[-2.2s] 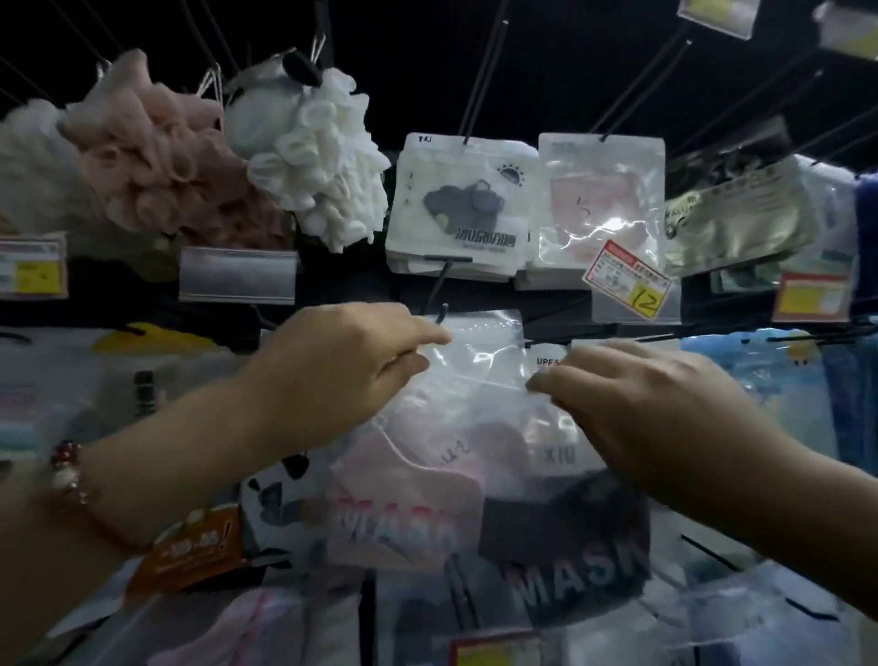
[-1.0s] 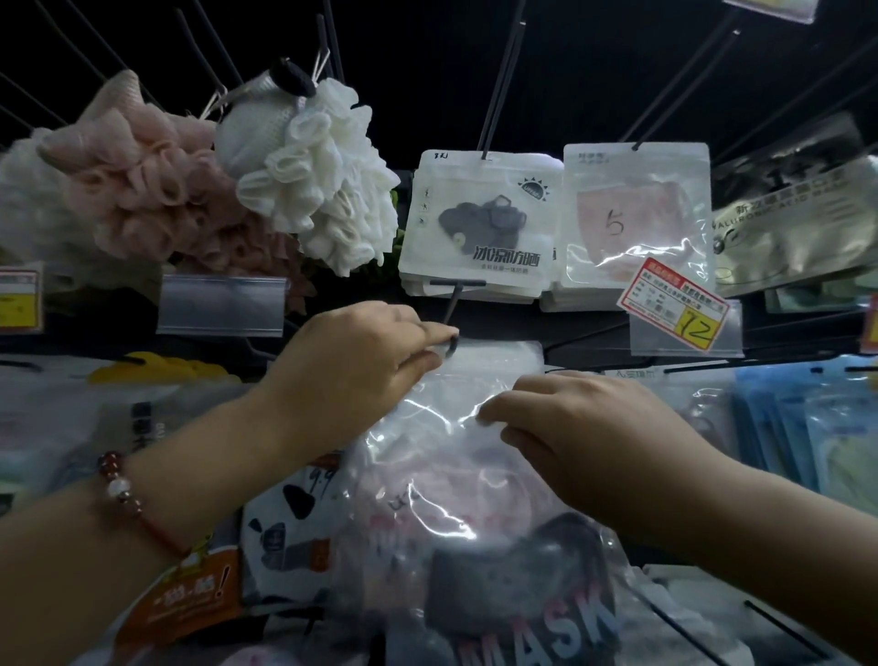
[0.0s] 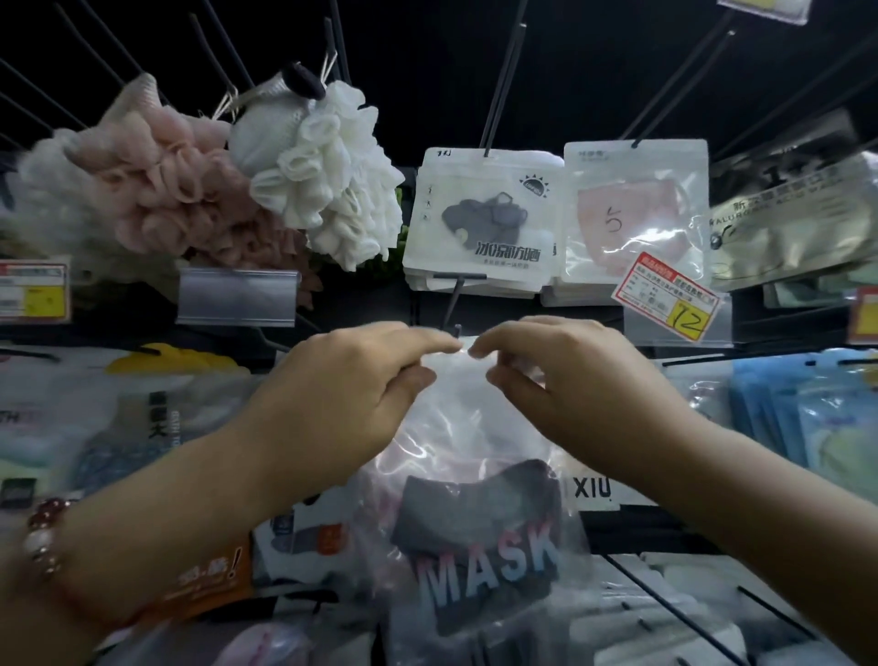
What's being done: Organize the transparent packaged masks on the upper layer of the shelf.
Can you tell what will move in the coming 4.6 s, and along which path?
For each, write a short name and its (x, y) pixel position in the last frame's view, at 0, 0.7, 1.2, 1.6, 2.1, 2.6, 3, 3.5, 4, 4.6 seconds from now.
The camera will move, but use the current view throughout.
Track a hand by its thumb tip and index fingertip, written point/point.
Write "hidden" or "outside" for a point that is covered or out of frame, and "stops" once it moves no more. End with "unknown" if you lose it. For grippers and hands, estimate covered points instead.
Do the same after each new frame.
clear bag with dark gray mask: (477, 508) (480, 471) (470, 475) (460, 482) (446, 472) (462, 462) stops
clear bag with pink mask: (261, 645) (261, 645) (261, 645) (261, 645) (261, 645) (261, 645) (260, 663) outside outside outside
left hand: (437, 367)/(466, 339) (446, 327)/(462, 311) (449, 319)/(468, 307) (439, 329)/(456, 321) (406, 450)/(408, 399) outside/(234, 637) outside outside outside outside
right hand: (489, 363)/(464, 345) (482, 404)/(475, 320) (483, 417)/(476, 327) (472, 421)/(466, 331) (447, 484)/(444, 390) outside outside outside outside outside

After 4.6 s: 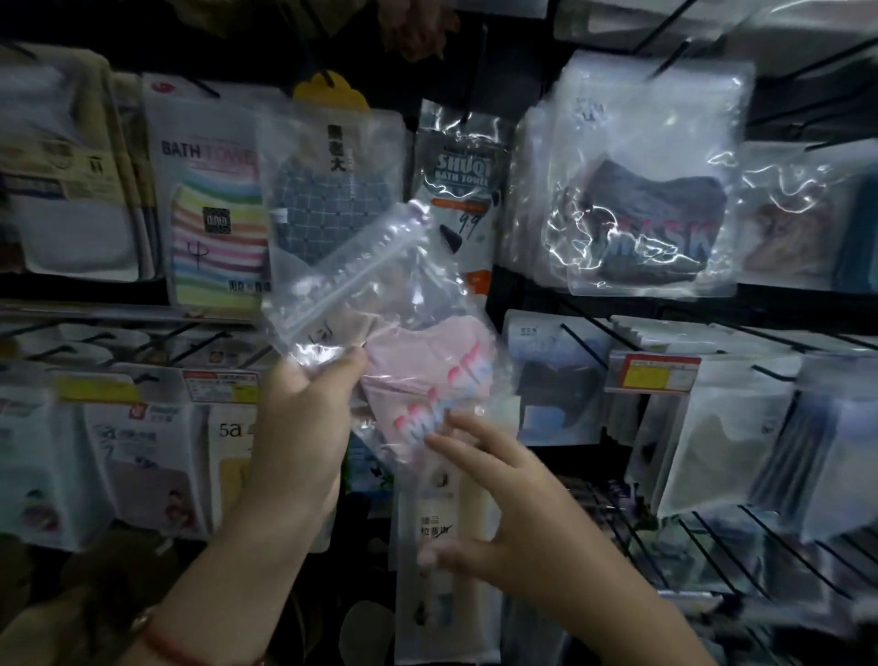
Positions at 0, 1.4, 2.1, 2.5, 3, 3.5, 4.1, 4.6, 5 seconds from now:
clear bag with pink mask: (409, 354) (640, 379) (714, 332) (648, 308) (628, 308) (623, 316) (622, 323) (632, 307) (593, 272)
clear bag with dark gray mask: hidden (546, 359) (681, 202) (652, 182) (650, 180) (655, 182) (645, 196) (692, 183) hidden
left hand: (362, 348)/(362, 335) (632, 242)/(622, 231) (702, 101)/(731, 48) (664, 80)/(690, 25) (672, 76)/(699, 27) (692, 52)/(706, 26) (660, 77)/(669, 60) (690, 99)/(699, 90) (682, 97)/(727, 68)
right hand: (414, 556)/(418, 427) (718, 268)/(702, 193) (784, 182)/(766, 175) (730, 159)/(724, 156) (709, 160)/(701, 159) (700, 165)/(695, 162) (709, 174)/(707, 168) (717, 144)/(709, 134) (729, 96)/(717, 66)

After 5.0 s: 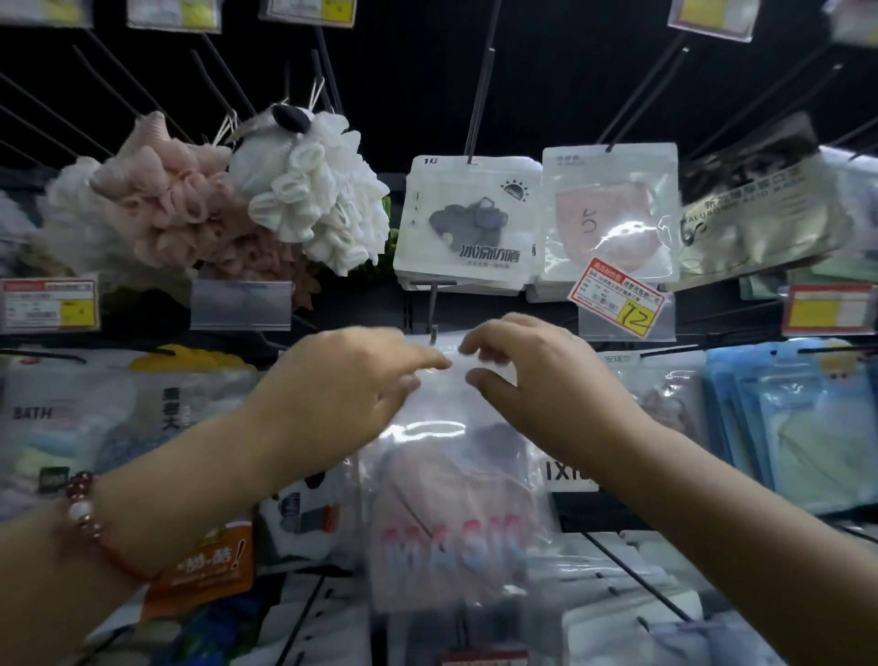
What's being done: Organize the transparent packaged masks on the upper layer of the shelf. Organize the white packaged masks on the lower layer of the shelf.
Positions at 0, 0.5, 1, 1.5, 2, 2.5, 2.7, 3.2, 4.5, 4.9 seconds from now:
clear bag with pink mask: (453, 501) (447, 449) (422, 456) (414, 446) stops
left hand: (420, 379)/(454, 354) (417, 338)/(445, 313) (405, 360)/(424, 330) outside outside outside outside outside outside outside
right hand: (469, 371)/(459, 345) (449, 416)/(444, 329) (434, 450)/(432, 363) outside outside outside outside outside outside outside

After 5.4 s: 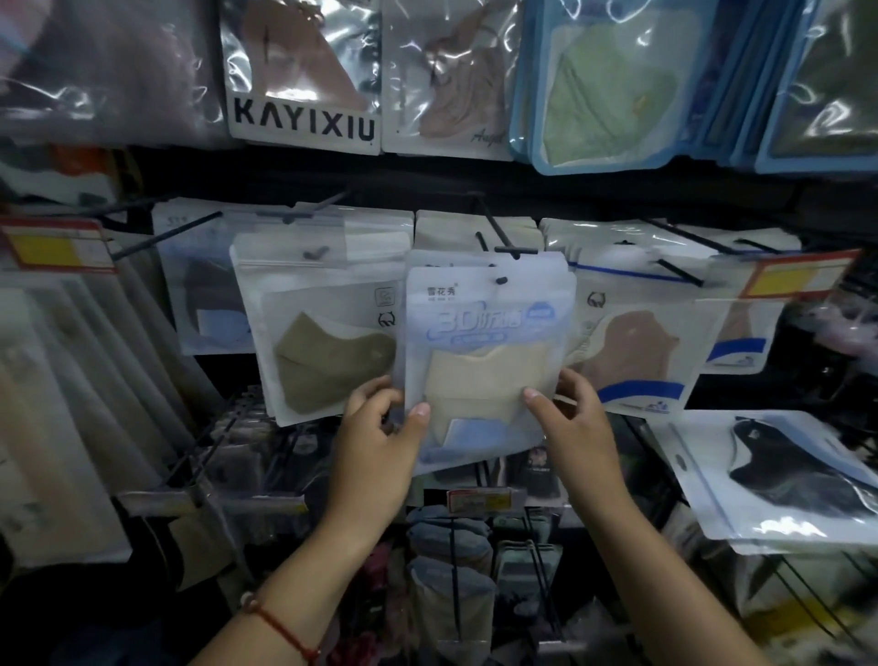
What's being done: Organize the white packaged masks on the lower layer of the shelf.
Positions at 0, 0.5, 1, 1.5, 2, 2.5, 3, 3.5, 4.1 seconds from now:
white-blue pack with cream mask: (487, 364) (531, 394) (481, 482) (366, 500) (202, 447) (107, 410) (40, 403) (55, 366) (68, 385)
white-blue pack with pale pink mask: hidden (435, 387) (423, 352) (292, 371) (138, 394) outside outside outside (82, 290)
red and yellow price tag holder: (55, 246) (55, 246) (55, 246) (55, 246) (55, 246) (55, 246) (55, 246) (66, 196) (89, 200)
left hand: (422, 403)/(424, 410) (484, 438)/(451, 447) (432, 396)/(442, 379) (336, 420)/(346, 403) (171, 388)/(164, 396) (22, 357)/(1, 372) outside outside (45, 263)/(60, 237)
right hand: (529, 387)/(543, 367) (591, 407)/(592, 401) (540, 487)/(538, 441) (407, 406)/(409, 370) (241, 381)/(238, 352) (143, 346)/(157, 313) (110, 337)/(117, 337) (87, 285)/(104, 291) (100, 314)/(128, 327)

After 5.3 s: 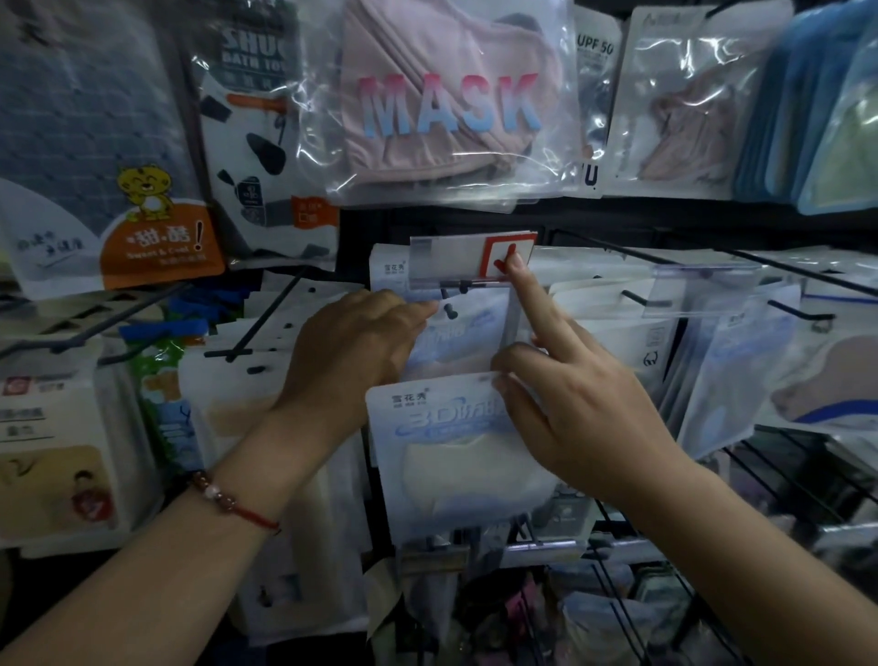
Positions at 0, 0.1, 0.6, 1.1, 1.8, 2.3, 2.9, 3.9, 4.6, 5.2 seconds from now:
white-blue pack with cream mask: (462, 456) (460, 437) (446, 437) (453, 411) (455, 372) (448, 367) stops
white-blue pack with pale pink mask: (456, 343) (453, 342) (430, 320) hidden hidden hidden hidden hidden hidden hidden
white-blue pack with gray mask: (734, 364) (734, 364) (734, 364) (734, 364) (734, 364) (734, 364) (734, 364) (754, 375) (808, 401) (838, 429)
red and yellow price tag holder: (473, 257) (474, 257) (470, 250) (470, 252) (475, 261) (470, 309) stops
left hand: (411, 330)/(421, 309) (397, 333)/(420, 305) (434, 374)/(450, 342) (417, 324)/(435, 297) (414, 330)/(422, 292) (491, 463)/(468, 401) (665, 478)/(647, 425) (709, 422)/(707, 426) (763, 423)/(725, 416) (774, 440)/(780, 418)
right hand: (498, 375)/(504, 384) (500, 377)/(506, 384) (485, 362)/(483, 361) (489, 370)/(477, 341) (486, 389)/(475, 360) (533, 461)/(530, 395) (719, 481)/(711, 419) (783, 409)/(777, 400) (843, 451)/(809, 426) (866, 485)/(831, 447)

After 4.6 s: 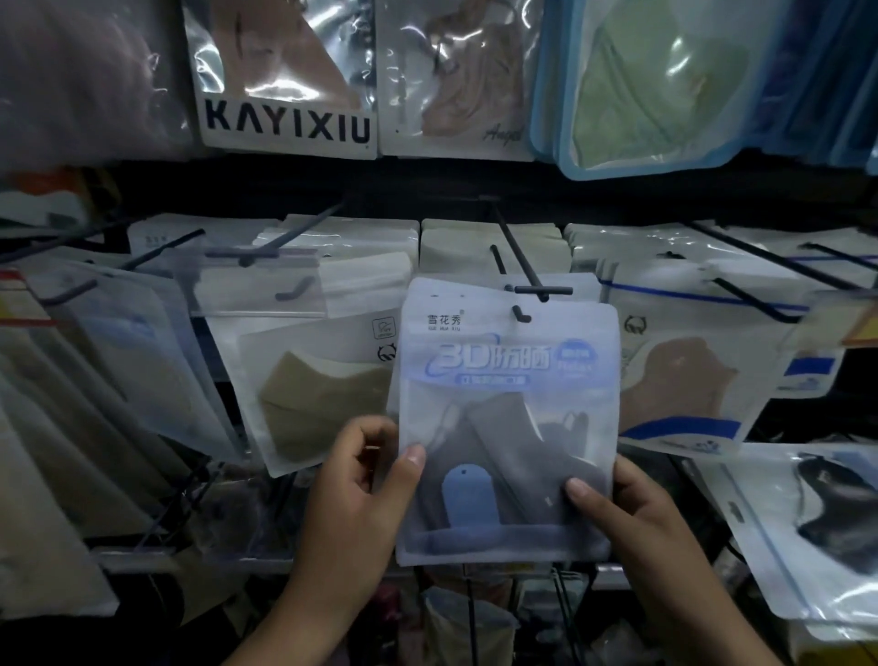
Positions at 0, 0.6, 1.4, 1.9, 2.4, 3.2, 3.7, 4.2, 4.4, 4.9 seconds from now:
white-blue pack with gray mask: (505, 426) (467, 472) (207, 584) (1, 559) outside outside outside outside outside outside
white-blue pack with pale pink mask: hidden hidden (285, 436) (70, 503) outside outside outside (27, 363) (36, 358) (64, 346)
red and yellow price tag holder: (21, 299) (21, 299) (21, 299) (21, 299) (21, 299) (14, 267) outside stops
left hand: (420, 451)/(408, 436) (372, 479)/(398, 451) (181, 480)/(187, 491) (26, 452)/(11, 468) outside outside outside outside outside/(11, 290) (6, 329)/(35, 292)
right hand: (567, 488)/(555, 451) (540, 540)/(528, 485) (292, 489)/(294, 455) (104, 443)/(113, 409) (90, 421)/(103, 410) (30, 398)/(49, 404) (10, 375)/(57, 382) (8, 387)/(47, 393) (6, 384)/(43, 394) (13, 387)/(47, 394)

